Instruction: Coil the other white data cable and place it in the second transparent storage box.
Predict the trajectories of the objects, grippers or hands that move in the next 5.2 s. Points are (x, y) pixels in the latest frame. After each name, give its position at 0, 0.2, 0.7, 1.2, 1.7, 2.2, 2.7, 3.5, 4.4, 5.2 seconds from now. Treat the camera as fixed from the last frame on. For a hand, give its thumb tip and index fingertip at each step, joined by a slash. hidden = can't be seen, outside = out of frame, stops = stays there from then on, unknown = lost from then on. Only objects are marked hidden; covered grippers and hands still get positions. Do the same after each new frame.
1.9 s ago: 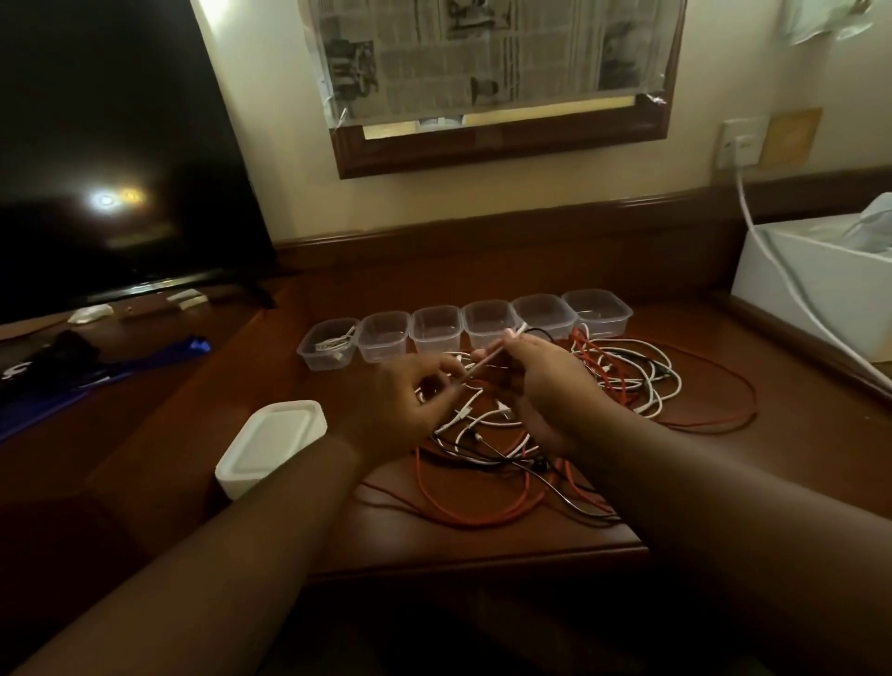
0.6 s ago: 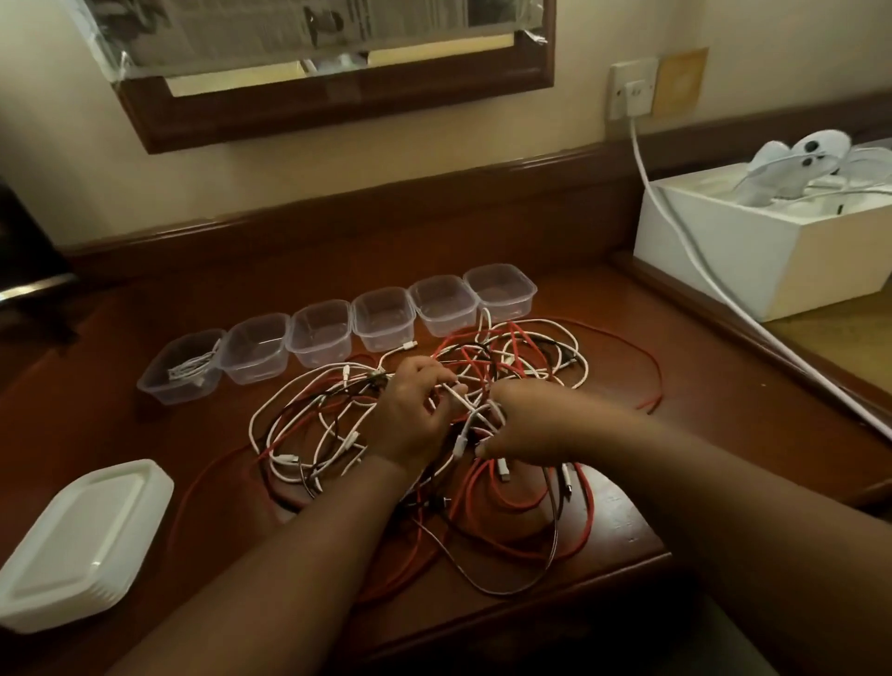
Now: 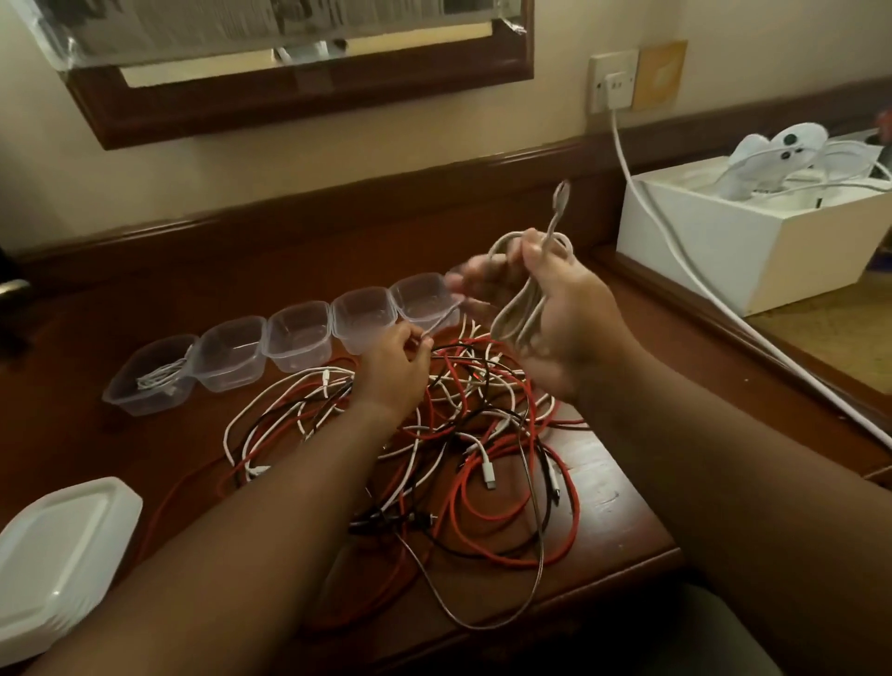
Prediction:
white data cable: (523, 295) (489, 331) (504, 228) (461, 321) (298, 638) outside outside (352, 592) (377, 514) (332, 484)
left hand: (425, 337)/(427, 341) (430, 301)/(433, 295) (464, 319)/(459, 331) (368, 260)/(397, 231) (283, 332)/(324, 294) (291, 525)/(314, 496) (366, 650)/(409, 662) (382, 642)/(416, 649) (353, 585)/(386, 558) (330, 582)/(361, 559)
right hand: (521, 239)/(503, 254) (481, 312)/(497, 305) (511, 160)/(489, 177) (499, 269)/(493, 302) outside/(324, 644) (314, 549)/(346, 465) (338, 468)/(239, 479) (311, 520)/(252, 554) (342, 451)/(346, 480) (301, 439)/(270, 493)

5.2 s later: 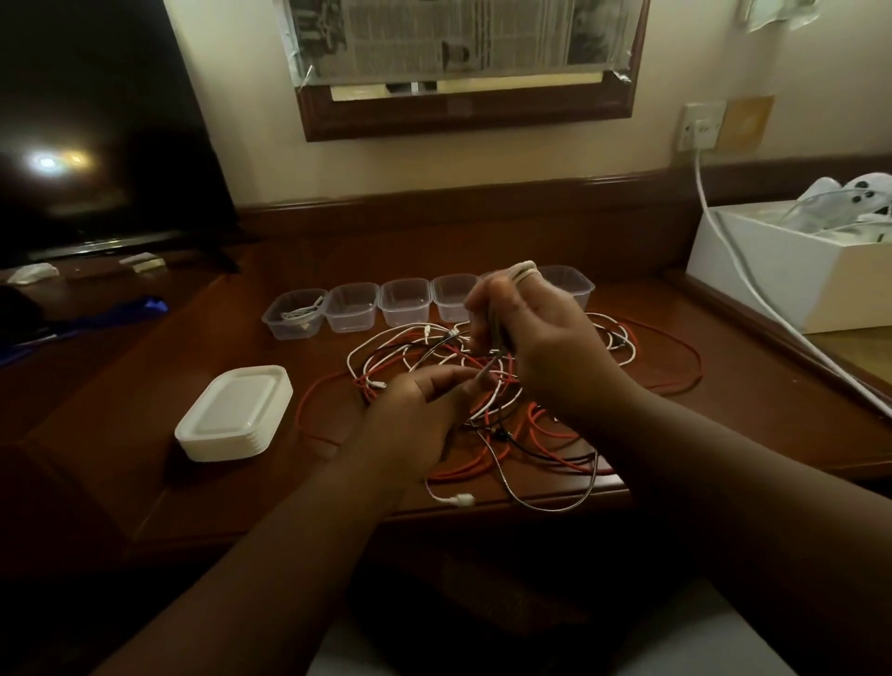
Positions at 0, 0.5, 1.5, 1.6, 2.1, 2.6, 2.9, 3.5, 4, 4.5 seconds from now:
white data cable: (499, 318) (483, 377) (456, 395) (458, 387) (464, 360) (471, 375) (473, 370) (474, 364) (475, 328) (448, 348)
left hand: (483, 381)/(497, 382) (474, 358)/(483, 340) (454, 321)/(469, 369) (448, 311)/(470, 343) (424, 325)/(458, 327) (482, 365)/(475, 327) (484, 370)/(475, 334) (447, 356)/(463, 339) (450, 320)/(468, 324) (433, 336)/(429, 315)
right hand: (494, 282)/(471, 310) (454, 345)/(480, 392) (456, 349)/(472, 370) (460, 341)/(474, 368) (472, 317)/(479, 342) (479, 342)/(488, 345) (477, 339)/(496, 349) (481, 331)/(506, 343) (492, 296)/(490, 328) (462, 318)/(463, 348)

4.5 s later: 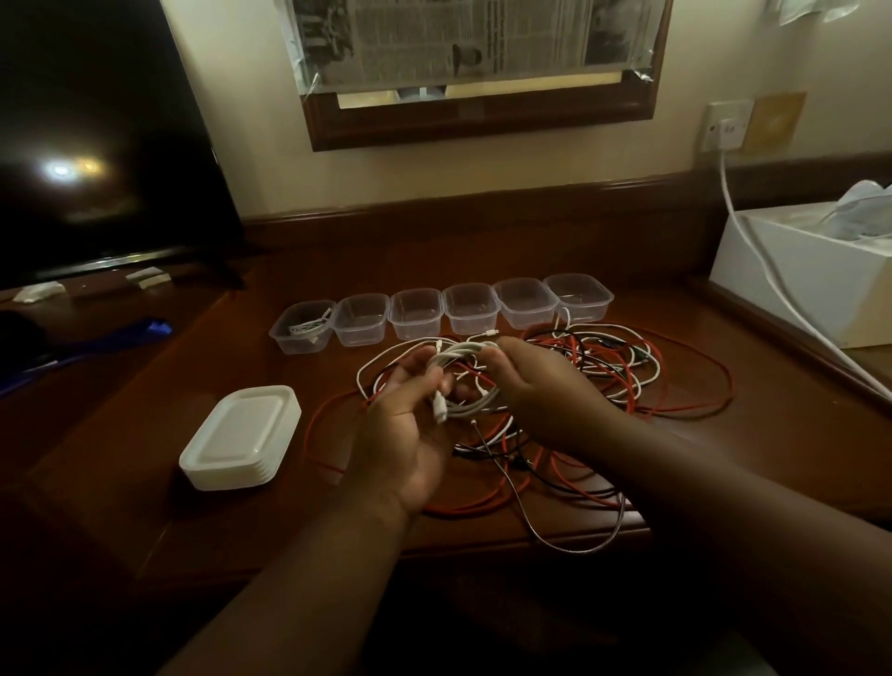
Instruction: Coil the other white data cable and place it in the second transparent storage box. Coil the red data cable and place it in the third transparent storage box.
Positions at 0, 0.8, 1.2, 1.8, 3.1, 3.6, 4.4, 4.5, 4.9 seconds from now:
white data cable: (464, 381) (404, 343) (342, 305) (368, 310) hidden hidden hidden (382, 301) (382, 301)
red data cable: (569, 471) (569, 471) (569, 471) (569, 471) (392, 327) (469, 273) (486, 163) (483, 174) (466, 217)
left hand: (448, 370)/(444, 346) (375, 346)/(381, 322) (321, 315)/(322, 299) (343, 304)/(349, 300) (377, 285)/(383, 274) (456, 285)/(483, 255) (401, 253)/(420, 275) (358, 227)/(380, 247) (271, 238)/(293, 247)
right hand: (479, 347)/(480, 378) (418, 317)/(418, 341) (380, 345)/(388, 339) (395, 386)/(390, 352) (409, 344)/(406, 343) (468, 303)/(458, 295) (524, 157)/(530, 163) (546, 182)/(551, 191) (576, 209)/(576, 250)

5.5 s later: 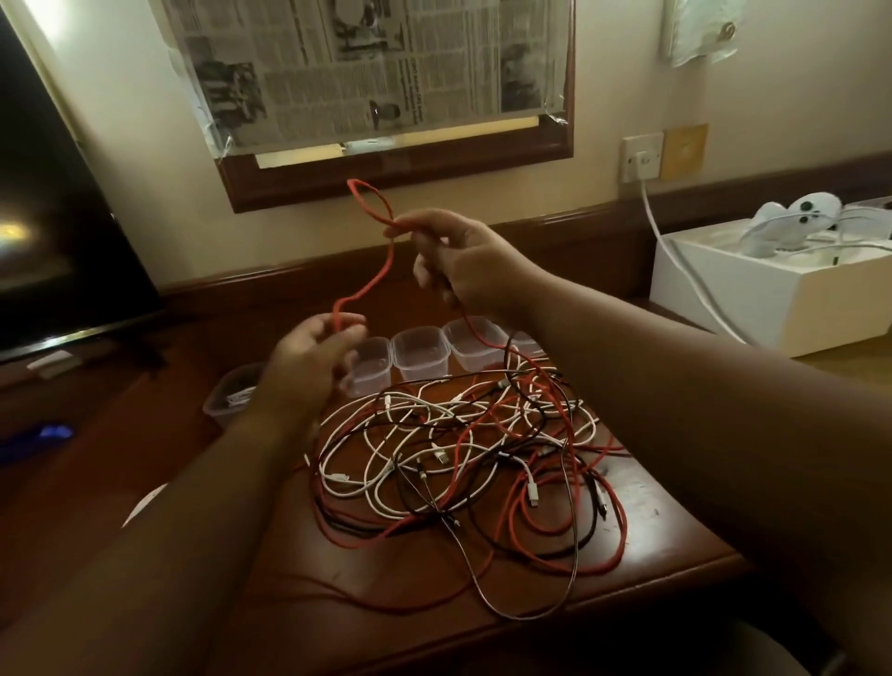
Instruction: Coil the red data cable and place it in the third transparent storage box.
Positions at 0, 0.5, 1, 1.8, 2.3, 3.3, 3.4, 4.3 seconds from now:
red data cable: (387, 244) (465, 284) (448, 334) (431, 319) (417, 324) (504, 263) (493, 264) (472, 291)
left hand: (354, 330)/(365, 322) (432, 296)/(458, 317) (399, 264)/(411, 261) (406, 414)/(417, 442) (351, 288)/(356, 256) (400, 375)/(413, 397) (392, 347)/(403, 364) (357, 318)/(365, 339)
right hand: (419, 236)/(390, 233) (440, 251)/(452, 242) (362, 407)/(387, 387) (469, 247)/(446, 274) (392, 345)/(406, 349) (482, 256)/(471, 266) (464, 272)/(459, 291) (469, 251)/(455, 283)

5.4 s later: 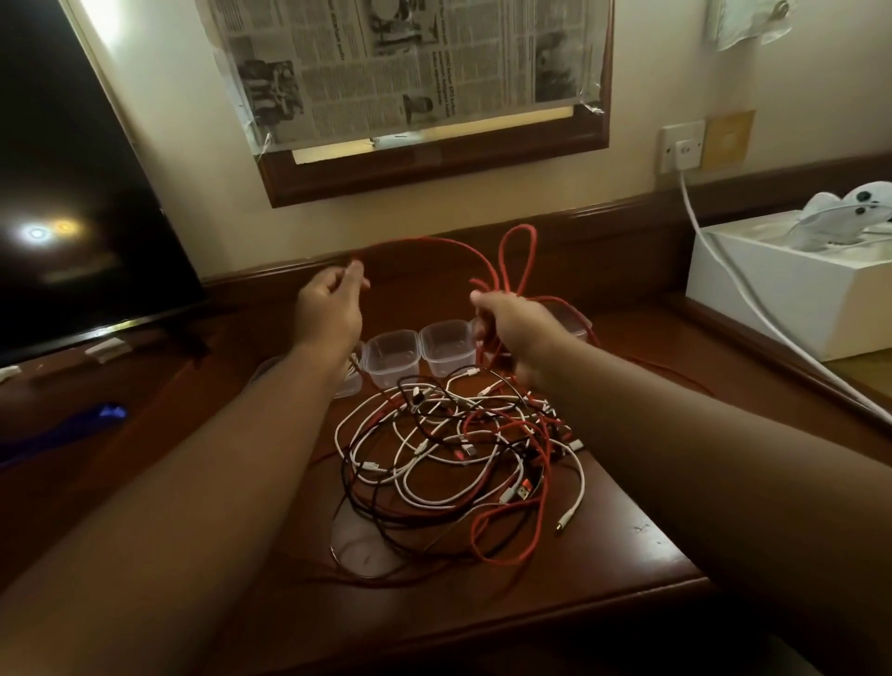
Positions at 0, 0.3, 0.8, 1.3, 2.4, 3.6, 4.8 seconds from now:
red data cable: (499, 279) (446, 298) (462, 305) (447, 354) (431, 362) (539, 312) (590, 276)
left hand: (354, 260)/(370, 282) (346, 161)/(374, 181) (365, 211)/(398, 216) (363, 240)/(380, 243) (413, 311)/(435, 322) (519, 325)/(522, 328) (468, 320)/(471, 333)
right hand: (472, 299)/(471, 315) (416, 347)/(417, 355) (435, 371)/(430, 387) (489, 358)/(525, 422) (427, 407)/(438, 365) (536, 297)/(514, 361) (650, 238)/(625, 257)

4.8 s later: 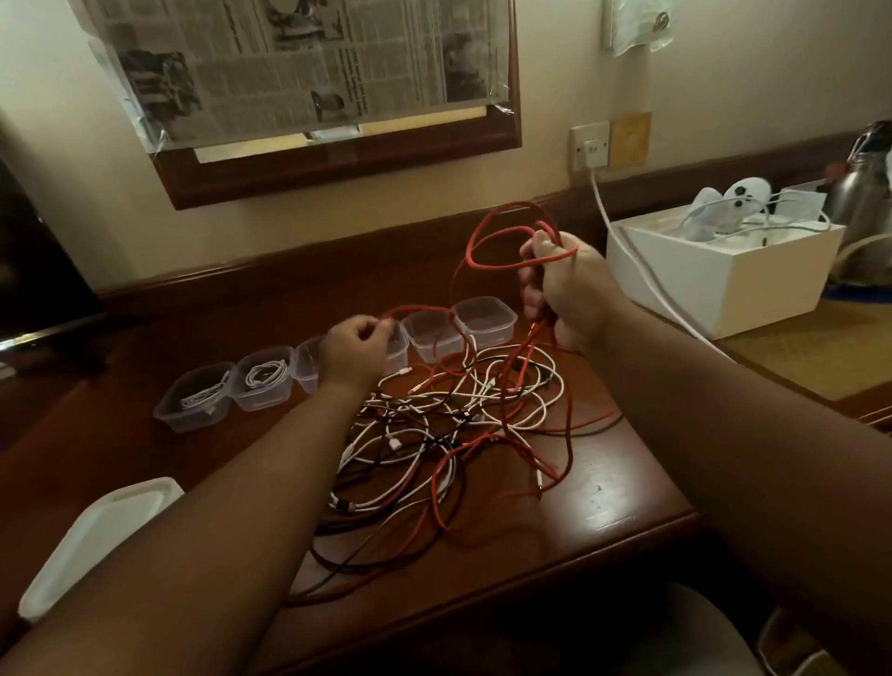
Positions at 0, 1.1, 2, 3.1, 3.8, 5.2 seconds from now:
red data cable: (495, 272) (476, 236) (393, 341) (353, 326) (391, 380) (351, 567)
left hand: (385, 320)/(389, 332) (337, 201)/(372, 213) (293, 269)/(321, 265) (336, 269)/(332, 315) (372, 396)/(398, 426) (284, 501)/(286, 560)
right hand: (541, 234)/(521, 252) (524, 125)/(520, 178) (485, 388)/(470, 327) (367, 353)/(378, 383) (425, 222)/(411, 245) (400, 494)/(464, 495)

